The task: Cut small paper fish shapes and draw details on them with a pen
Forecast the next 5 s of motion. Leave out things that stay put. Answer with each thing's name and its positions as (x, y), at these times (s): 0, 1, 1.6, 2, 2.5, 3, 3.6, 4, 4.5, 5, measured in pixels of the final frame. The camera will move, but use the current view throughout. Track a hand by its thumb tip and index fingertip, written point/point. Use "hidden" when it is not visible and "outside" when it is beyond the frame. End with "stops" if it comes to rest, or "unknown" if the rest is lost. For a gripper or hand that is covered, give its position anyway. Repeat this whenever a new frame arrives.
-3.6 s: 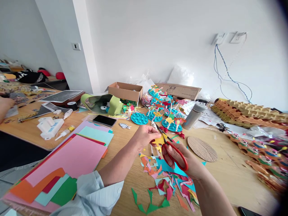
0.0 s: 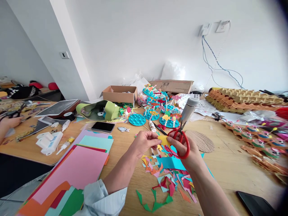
red-handled scissors: (180, 138) (174, 141) (175, 141) (173, 143) (165, 148) stops
yellow paper fish: (164, 140) (165, 146) (160, 141) (161, 139) (157, 138) (155, 138) stops
left hand: (165, 141)/(160, 142) (166, 146)/(167, 143) (163, 140)/(159, 139) (165, 138)/(162, 140) (160, 134)/(156, 136) (158, 133)/(156, 135) stops
right hand: (167, 137)/(170, 137) (165, 141)/(166, 141) (162, 142)/(165, 138) (159, 143)/(162, 143) (157, 144)/(158, 150) stops

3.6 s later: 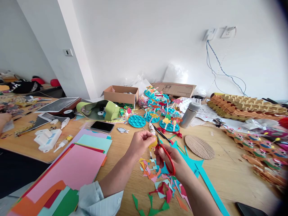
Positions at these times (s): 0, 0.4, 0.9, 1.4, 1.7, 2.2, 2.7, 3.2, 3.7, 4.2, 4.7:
red-handled scissors: (163, 154) (163, 153) (163, 153) (162, 153) (162, 153) (169, 149) (181, 146) (183, 147) (161, 158) (159, 154) (162, 150)
yellow paper fish: (153, 143) (153, 143) (153, 143) (153, 144) (153, 144) (156, 142) (153, 145) (149, 148) (146, 162) (145, 156) (139, 151)
left hand: (157, 137)/(155, 140) (157, 138)/(155, 140) (157, 138)/(154, 140) (157, 138)/(155, 140) (157, 138)/(154, 140) (160, 138)/(158, 139) (165, 145)/(170, 146) (149, 143)/(149, 148) (147, 156)/(149, 153) (137, 151)/(142, 156) (137, 152)/(137, 156)
right hand: (156, 148)/(157, 156) (156, 148)/(157, 157) (155, 148)/(156, 156) (154, 148)/(157, 157) (153, 149)/(157, 157) (161, 143)/(162, 153) (169, 142)/(169, 144) (170, 142)/(169, 146) (150, 158)/(153, 154) (149, 153)/(153, 151) (152, 148)/(156, 148)

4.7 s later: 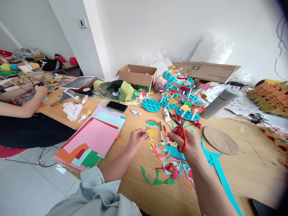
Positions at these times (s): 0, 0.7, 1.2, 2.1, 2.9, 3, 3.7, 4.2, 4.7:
red-handled scissors: (180, 135) (209, 142) (193, 168) outside (185, 210) (187, 215) outside stops
yellow paper fish: (151, 133) (138, 135) stops
pile of colorful paper scraps: (172, 161) (172, 161) (172, 161) (172, 161) (172, 161) (172, 161) (178, 163) (178, 171) (184, 167)
jagged green paper offcut: (157, 181) (157, 181) (157, 181) (157, 181) (157, 181) (157, 181) (157, 181) (141, 169) (164, 165)
left hand: (150, 133)/(148, 137) (134, 133)/(134, 134) (134, 130)/(135, 127) (136, 126)/(136, 126) (137, 126)/(136, 125) (138, 126)/(137, 125) (138, 127)/(136, 126) (139, 129)/(138, 128) (140, 129)/(139, 128)
right hand: (167, 132)/(171, 133) (184, 135)/(190, 137) (177, 144)/(189, 148) (188, 202)/(185, 204) (192, 197)/(190, 199) (195, 201)/(192, 204) (145, 157)/(144, 145) (145, 196)/(138, 171) (161, 173)/(159, 155)

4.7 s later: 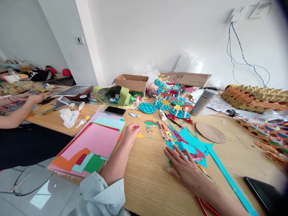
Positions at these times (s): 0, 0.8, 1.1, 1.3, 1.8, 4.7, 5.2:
pile of colorful paper scraps: (187, 158) (179, 157) stops
jagged green paper offcut: (168, 160) (186, 176) stops
left hand: (142, 128)/(141, 127) (144, 128)/(143, 129) (143, 127)/(143, 129) (142, 127)/(143, 130) (140, 127)/(142, 130) (148, 133)/(151, 135) (150, 134)/(155, 134)
right hand: (167, 168)/(162, 151) (193, 153)/(192, 152) (193, 153)/(191, 153) (193, 153)/(192, 154) (197, 152)/(196, 155) unknown

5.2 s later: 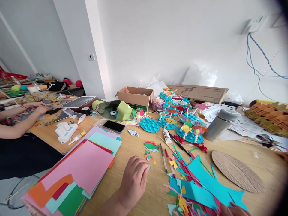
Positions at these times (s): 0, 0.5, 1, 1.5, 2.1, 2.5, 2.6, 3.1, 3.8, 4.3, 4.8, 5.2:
pile of colorful paper scraps: (188, 195) (188, 195) (188, 195) (188, 195) (188, 195) (188, 195) (188, 195) (188, 195) (196, 207) (184, 215) stops
left hand: (145, 167)/(151, 169) (139, 161)/(142, 160) (146, 166)/(147, 167) (147, 167)/(148, 169) (149, 169)/(149, 171) (148, 169)/(149, 170) (149, 170)/(149, 171) (149, 170)/(150, 172) (131, 151)/(131, 148) (125, 161)/(133, 159) (132, 176)/(137, 177) (134, 175)/(141, 176)

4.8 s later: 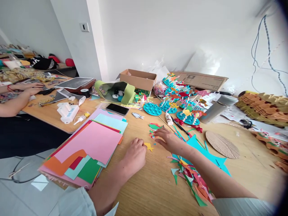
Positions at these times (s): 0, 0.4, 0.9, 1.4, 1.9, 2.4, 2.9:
red pen: (170, 136) (170, 136) (170, 136) (176, 126) (191, 126) (170, 136) (179, 144)
left hand: (142, 151)/(146, 152) (144, 150)/(149, 151) (137, 145)/(143, 144) (141, 147)/(146, 147) (150, 148)/(153, 140) (154, 143)/(155, 148) (159, 152)/(163, 156)
right hand: (156, 139)/(153, 138) (167, 130)/(169, 133) (167, 131)/(171, 136) (174, 127)/(176, 132) (184, 129)/(186, 131) (167, 135)/(166, 137) (175, 141)/(172, 144)

